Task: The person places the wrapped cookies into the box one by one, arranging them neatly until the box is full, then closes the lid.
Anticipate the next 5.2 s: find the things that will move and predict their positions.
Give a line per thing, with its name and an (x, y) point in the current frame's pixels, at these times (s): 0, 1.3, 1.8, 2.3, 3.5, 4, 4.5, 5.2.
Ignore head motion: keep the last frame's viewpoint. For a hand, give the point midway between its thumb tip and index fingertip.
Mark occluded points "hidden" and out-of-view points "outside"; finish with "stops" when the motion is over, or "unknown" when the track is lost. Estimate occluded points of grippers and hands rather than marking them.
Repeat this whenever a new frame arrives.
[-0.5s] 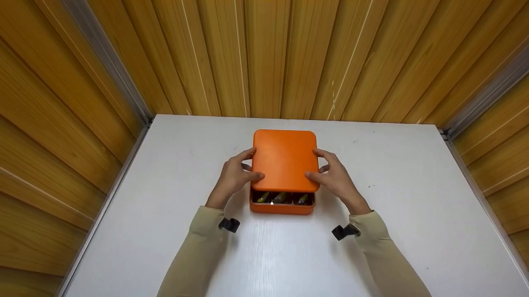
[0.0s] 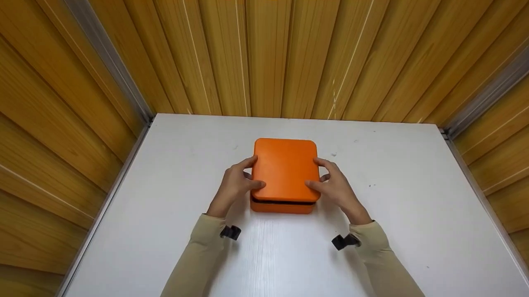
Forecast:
left hand: (265, 172) (265, 178) (264, 179) (264, 173) (264, 158) stops
right hand: (315, 173) (311, 178) (310, 178) (311, 174) (308, 159) stops

